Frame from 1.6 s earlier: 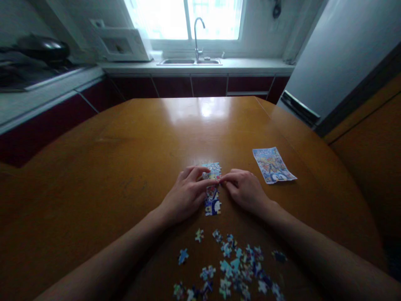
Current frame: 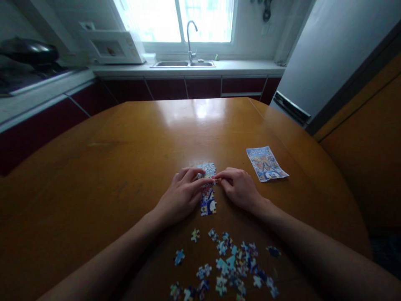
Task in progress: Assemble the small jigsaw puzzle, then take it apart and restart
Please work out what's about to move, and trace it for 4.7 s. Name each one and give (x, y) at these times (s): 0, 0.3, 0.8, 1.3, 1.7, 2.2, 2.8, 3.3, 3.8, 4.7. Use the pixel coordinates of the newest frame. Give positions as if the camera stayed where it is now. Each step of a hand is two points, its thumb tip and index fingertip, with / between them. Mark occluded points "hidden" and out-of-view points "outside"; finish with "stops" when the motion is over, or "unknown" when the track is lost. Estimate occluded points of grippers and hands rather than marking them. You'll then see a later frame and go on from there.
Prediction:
right hand: (221, 180)/(214, 181) (221, 180)/(215, 182) (221, 180)/(214, 183) (221, 180)/(215, 182) (225, 176)/(216, 175) (225, 175)/(219, 175) (223, 184)/(218, 184) outside outside outside

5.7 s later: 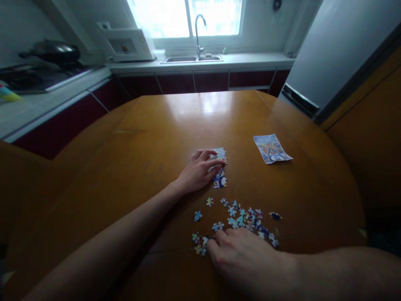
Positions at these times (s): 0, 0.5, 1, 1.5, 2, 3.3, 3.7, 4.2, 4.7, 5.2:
right hand: (217, 262)/(220, 264) (222, 265)/(220, 265) (230, 161)/(226, 163) (228, 162)/(225, 163) (227, 161)/(223, 163) (231, 165)/(226, 169) (231, 164)/(227, 169) (230, 163)/(225, 165) stops

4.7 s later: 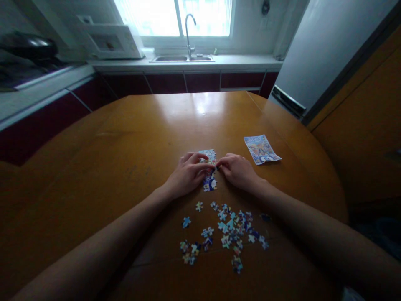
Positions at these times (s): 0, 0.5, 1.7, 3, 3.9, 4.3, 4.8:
multicolored jigsaw piece: (184, 246) (184, 246) (184, 246) hidden (197, 196) (216, 167) (214, 170)
right hand: (221, 166)/(216, 168) (221, 166)/(216, 168) (221, 166)/(216, 168) (188, 238)/(193, 239) (201, 197)/(202, 199) (219, 167)/(218, 168) (217, 170)/(216, 173)

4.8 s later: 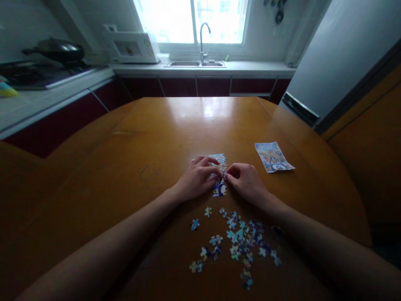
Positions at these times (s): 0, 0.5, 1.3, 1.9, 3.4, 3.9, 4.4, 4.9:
left hand: (217, 178)/(221, 179) (217, 178)/(220, 179) (214, 176)/(220, 178) (216, 178)/(224, 179) (215, 177)/(225, 179) (217, 177)/(225, 179) (216, 177)/(225, 179) (217, 171)/(221, 161)
right hand: (227, 175)/(225, 178) (226, 176)/(226, 179) (233, 172)/(229, 174) (232, 175)/(226, 181) (231, 176)/(226, 180) (232, 175)/(226, 180) (232, 176)/(226, 180) (232, 168)/(228, 166)

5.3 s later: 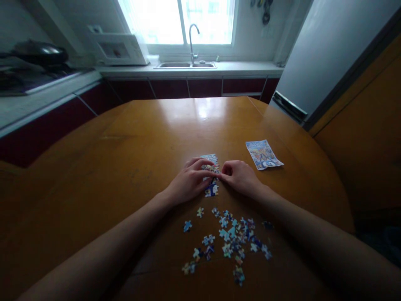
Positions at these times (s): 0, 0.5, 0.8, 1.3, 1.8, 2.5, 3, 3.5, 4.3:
purple and white jigsaw piece: (243, 221) (243, 221) (243, 221) (243, 221) hidden hidden hidden (223, 178) (217, 181)
left hand: (211, 179)/(219, 178) (213, 182)/(218, 181) (213, 183)/(218, 182) (214, 183)/(219, 182) (214, 183)/(219, 182) (214, 183)/(218, 183) (214, 183)/(219, 182) (214, 183)/(217, 183) (214, 183)/(214, 184)
right hand: (217, 175)/(223, 178) (219, 175)/(223, 178) (219, 175)/(223, 178) (232, 191)/(231, 193) (246, 224)/(247, 222) (244, 218)/(244, 224) (245, 219)/(245, 223) (225, 177)/(224, 179) (219, 180)/(218, 183)

